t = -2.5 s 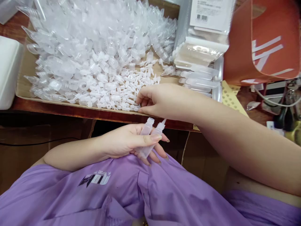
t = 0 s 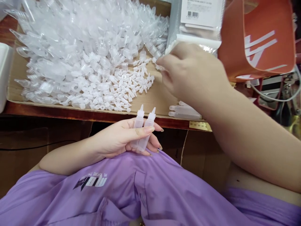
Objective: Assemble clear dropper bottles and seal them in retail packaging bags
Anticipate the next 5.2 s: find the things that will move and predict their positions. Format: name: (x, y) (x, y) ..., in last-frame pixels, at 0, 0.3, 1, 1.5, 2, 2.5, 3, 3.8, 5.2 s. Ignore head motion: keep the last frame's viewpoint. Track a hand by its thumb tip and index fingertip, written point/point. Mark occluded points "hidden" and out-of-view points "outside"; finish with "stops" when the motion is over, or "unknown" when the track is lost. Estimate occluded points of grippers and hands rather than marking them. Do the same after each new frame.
clear dropper bottle: (138, 125) (143, 130) (154, 136) (148, 133) (139, 130) (127, 123) (126, 124) (150, 134) (153, 134)
clear dropper bottle: (147, 132) (152, 134) (167, 142) (161, 139) (152, 128) (140, 118) (135, 133) (156, 142) (165, 139)
white nozzle tip: (142, 109) (150, 117) (164, 126) (156, 124) (145, 129) (134, 120) (133, 109) hidden hidden
clear pointed cap: (159, 65) (167, 116) (181, 133) (175, 132) (165, 122) (150, 110) (145, 117) (166, 135) hidden
clear pointed cap: hidden hidden hidden hidden hidden hidden (144, 42) (162, 123) (165, 126)
left hand: (160, 128)/(161, 131) (166, 138)/(163, 140) (180, 151)/(162, 157) (171, 149)/(158, 154) (161, 139)/(159, 138) (145, 127)/(144, 127) (147, 130)/(148, 136) (177, 147)/(150, 157) (181, 147)/(158, 157)
right hand: (162, 69)/(157, 68) (172, 122)/(169, 112) (177, 142)/(173, 139) (171, 131)/(173, 138) (160, 127)/(152, 121) (138, 77)/(140, 91) (143, 50)/(139, 47) (163, 139)/(153, 123) (166, 131)/(160, 130)

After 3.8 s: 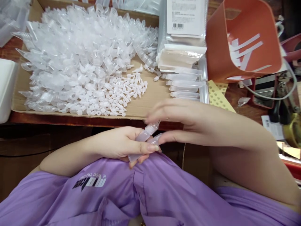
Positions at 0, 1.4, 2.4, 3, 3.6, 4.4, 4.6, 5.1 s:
clear dropper bottle: (142, 137) (146, 137) (194, 119) (182, 130) (159, 141) (155, 141) (156, 140) hidden
clear dropper bottle: (149, 145) (157, 141) (208, 124) (194, 137) (168, 136) (165, 140) (166, 138) hidden
clear pointed cap: (158, 138) hidden (227, 114) (203, 124) hidden hidden hidden hidden
clear pointed cap: (153, 126) (156, 129) (214, 104) (185, 111) hidden hidden hidden hidden
retail bag with printed card: (185, 14) (185, 14) hidden outside (150, 80) (146, 95) (146, 95) (141, 92)
white adhesive backing strip: hidden hidden hidden (181, 98) hidden hidden hidden (150, 144)
left hand: (167, 149)/(144, 159) (171, 149)/(150, 160) unknown
right hand: (153, 142)/(146, 127) (155, 135)/(153, 133) (188, 126)/(169, 126) (186, 145)/(164, 142) (165, 143)/(150, 147) (155, 154)/(166, 101) (155, 146)/(165, 105) (160, 118)/(162, 106)

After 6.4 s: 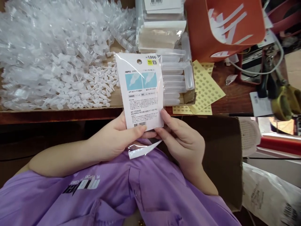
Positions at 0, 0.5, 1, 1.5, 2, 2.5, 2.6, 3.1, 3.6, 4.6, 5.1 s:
retail bag with printed card: (141, 94) (146, 91) (151, 86) (140, 93) (144, 94) (139, 92) (138, 92) (136, 93) (134, 94) (142, 95) (140, 98)
white adhesive backing strip: (143, 151) (144, 138) (138, 139) (141, 141) (143, 144) (247, 33) outside (230, 2) hidden hidden hidden
left hand: (150, 124)/(149, 108) (140, 124)/(147, 118) (143, 123)/(150, 120) (140, 119)/(151, 117) (139, 117)/(149, 114) (132, 119)/(139, 118) (132, 121)/(138, 120) (134, 118)/(138, 114) (128, 122)/(134, 118) (136, 122)/(141, 119) (138, 126)/(145, 119)
right hand: (158, 129)/(165, 109) (155, 124)/(160, 111) (152, 137)/(146, 135) (137, 137)/(132, 138) (146, 147)/(143, 151) (278, 8)/(257, 12) outside outside/(239, 12) outside unknown

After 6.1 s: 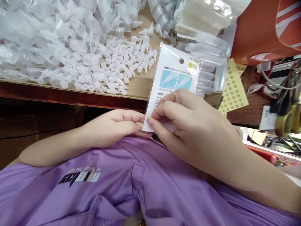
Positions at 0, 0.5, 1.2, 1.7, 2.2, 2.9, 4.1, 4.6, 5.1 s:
retail bag with printed card: (173, 87) (176, 84) (166, 87) (157, 90) (157, 91) (161, 100) (175, 109) hidden hidden
left hand: (149, 127)/(166, 129) (151, 123)/(166, 127) (158, 129)/(161, 120) (149, 127)/(151, 129) (148, 123)/(148, 130) (144, 120)/(147, 128) (159, 142)/(164, 123) (152, 128)/(162, 130) (133, 84)/(135, 80)
right hand: (154, 115)/(156, 122) (153, 112)/(155, 121) (168, 133)/(173, 134) (168, 129)/(173, 130) (177, 123)/(176, 132) (182, 129)/(174, 130) (176, 144)/(176, 149) unknown

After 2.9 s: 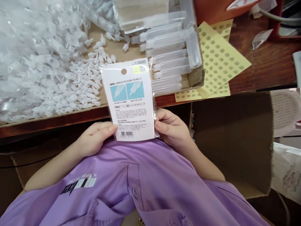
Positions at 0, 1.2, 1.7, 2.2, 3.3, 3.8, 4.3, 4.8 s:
retail bag with printed card: (129, 101) (137, 108) hidden hidden hidden hidden hidden hidden
clear dropper bottle: hidden hidden hidden hidden hidden (87, 93) (95, 122) (99, 119)
clear dropper bottle: hidden hidden hidden hidden (150, 53) (97, 93) (103, 125) (106, 120)
left hand: (120, 124)/(128, 130) (128, 143)/(132, 123) (119, 131)/(129, 131) (69, 107)/(89, 97) outside (98, 106)/(106, 102) (105, 125)/(116, 125) (106, 121)/(119, 121)
right hand: (153, 124)/(153, 126) (150, 141)/(148, 146) unknown

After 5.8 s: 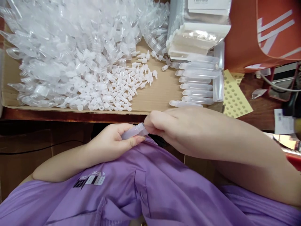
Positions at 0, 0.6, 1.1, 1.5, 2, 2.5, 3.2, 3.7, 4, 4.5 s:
clear dropper bottle: (132, 132) (129, 128) (129, 128) (137, 130) (140, 138) (132, 134) (126, 137) (126, 132) (135, 131) (144, 136)
clear dropper bottle: (142, 133) (137, 133) (136, 132) (146, 133) (151, 142) (143, 139) (136, 142) (137, 134) (146, 134) (153, 140)
white nozzle tip: hidden (148, 125) (148, 127) (150, 129) (152, 133) (155, 136) (148, 140) (149, 131) hidden hidden
white nozzle tip: hidden (131, 92) (140, 94) (150, 123) (154, 134) (148, 125) (143, 129) (141, 120) (151, 120) (161, 127)
clear pointed cap: hidden hidden hidden hidden hidden hidden (105, 101) (144, 98) (160, 132) (167, 136)
left hand: (148, 138)/(143, 142) (144, 134)/(139, 143) (144, 135)/(133, 146) (149, 140)/(146, 139) (155, 145)/(146, 147) (151, 143)/(142, 148) (142, 147)/(142, 147) (143, 138)/(137, 145) (152, 140)/(147, 145) (162, 148)/(150, 151)
right hand: (155, 129)/(153, 134) (134, 93)/(133, 93) (139, 98)/(137, 98) (150, 127)/(150, 124) (153, 134)/(154, 138) (134, 99)/(128, 103) (107, 99)/(106, 99) (143, 108)/(139, 97) (163, 138)/(154, 134) (169, 141)/(162, 131)

